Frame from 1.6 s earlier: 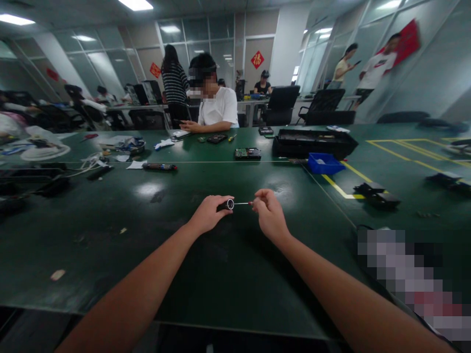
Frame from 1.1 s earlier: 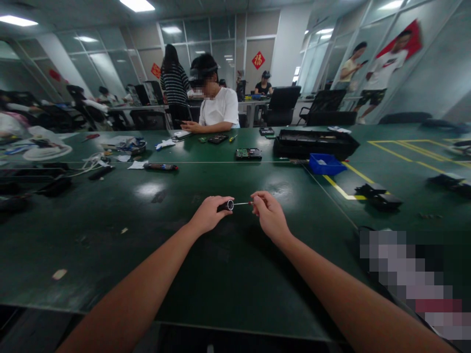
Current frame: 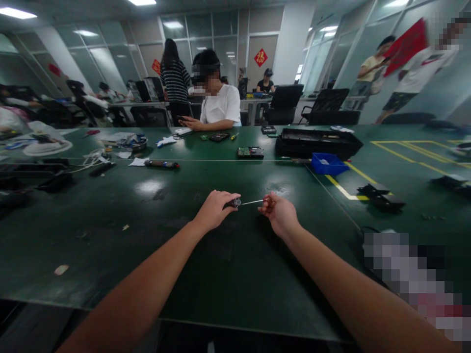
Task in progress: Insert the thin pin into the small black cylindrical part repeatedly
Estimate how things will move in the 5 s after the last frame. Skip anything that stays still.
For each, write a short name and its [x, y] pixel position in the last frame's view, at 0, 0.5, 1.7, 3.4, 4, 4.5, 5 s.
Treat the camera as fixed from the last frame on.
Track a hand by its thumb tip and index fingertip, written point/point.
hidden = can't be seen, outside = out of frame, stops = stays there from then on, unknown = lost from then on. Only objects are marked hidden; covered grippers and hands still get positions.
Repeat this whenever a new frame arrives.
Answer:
black cylindrical part with silver rim: [233, 203] [234, 207] [231, 206] hidden hidden [68, 199] [175, 187]
left hand: [237, 207]/[241, 196] [237, 213]/[242, 201] [238, 207]/[241, 206] unknown
right hand: [270, 189]/[266, 197] [264, 189]/[261, 196] [265, 192]/[262, 197] [263, 193]/[260, 199] stops

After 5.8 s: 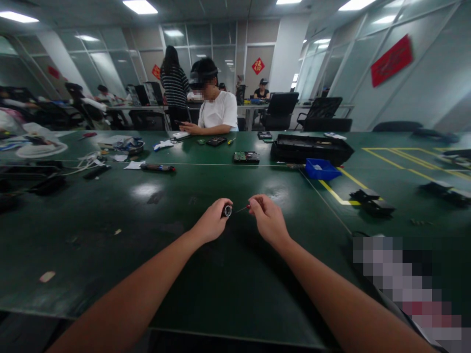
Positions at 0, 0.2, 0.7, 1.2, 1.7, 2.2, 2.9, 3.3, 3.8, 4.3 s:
right hand: [252, 200]/[249, 204] [256, 196]/[254, 203] [255, 196]/[253, 199] [248, 201]/[253, 208] [251, 201]/[247, 200] [252, 201]/[248, 201] [253, 198]/[252, 198] [263, 192]/[257, 198] [262, 193]/[257, 198] [251, 200]/[250, 204]

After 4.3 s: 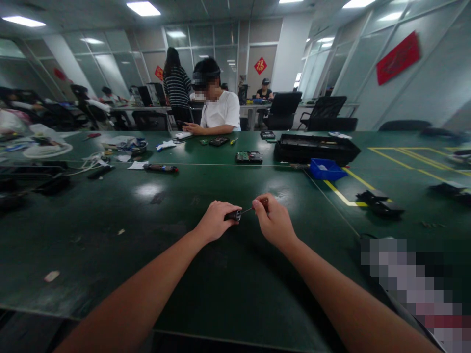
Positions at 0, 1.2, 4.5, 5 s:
black cylindrical part with silver rim: [233, 216] [236, 207] hidden [114, 196]
left hand: [237, 222]/[242, 209] [244, 211]/[245, 208] unknown

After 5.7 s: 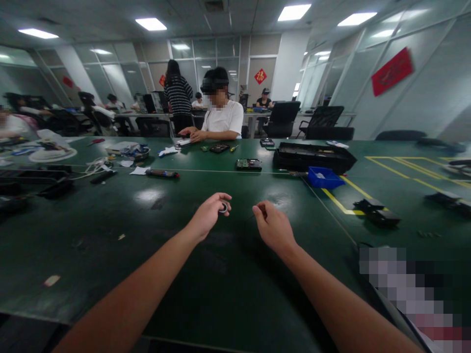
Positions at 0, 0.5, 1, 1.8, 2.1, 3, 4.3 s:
left hand: [223, 205]/[230, 199] [223, 216]/[228, 204] [230, 218]/[233, 206] stops
right hand: [255, 207]/[255, 211] [250, 210]/[249, 213] [253, 209]/[250, 207] [257, 205]/[254, 206] [254, 203]/[259, 225] [246, 216]/[245, 214] [247, 213]/[247, 205]

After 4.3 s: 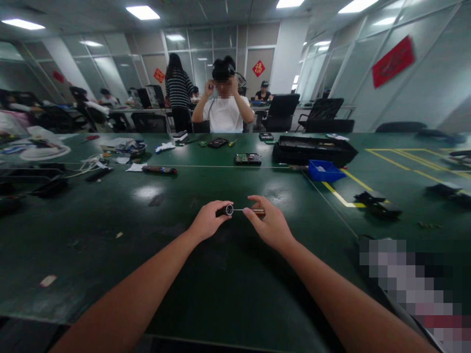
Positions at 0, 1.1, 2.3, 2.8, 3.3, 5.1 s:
black cylindrical part with silver rim: [226, 210] [229, 210] [230, 213] [225, 202] [239, 214] [17, 229]
left hand: [230, 216]/[234, 203] [233, 216]/[238, 204] [234, 220]/[238, 208] [233, 203]/[232, 199] [245, 219]/[244, 212] [27, 222]/[22, 218]
right hand: [247, 208]/[247, 200] [263, 195]/[257, 202] [253, 204]/[253, 207] [255, 199]/[258, 207] stops

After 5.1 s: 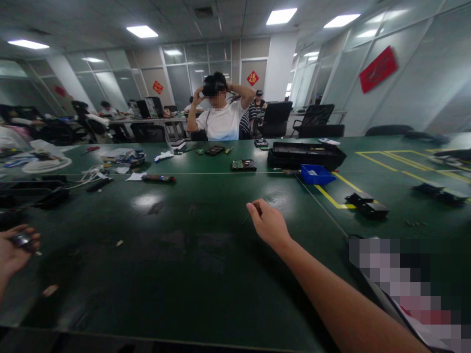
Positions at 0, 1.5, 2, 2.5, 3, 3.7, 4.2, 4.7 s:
black cylindrical part with silver rim: [21, 240] hidden hidden [37, 228] [140, 204] [227, 217] stops

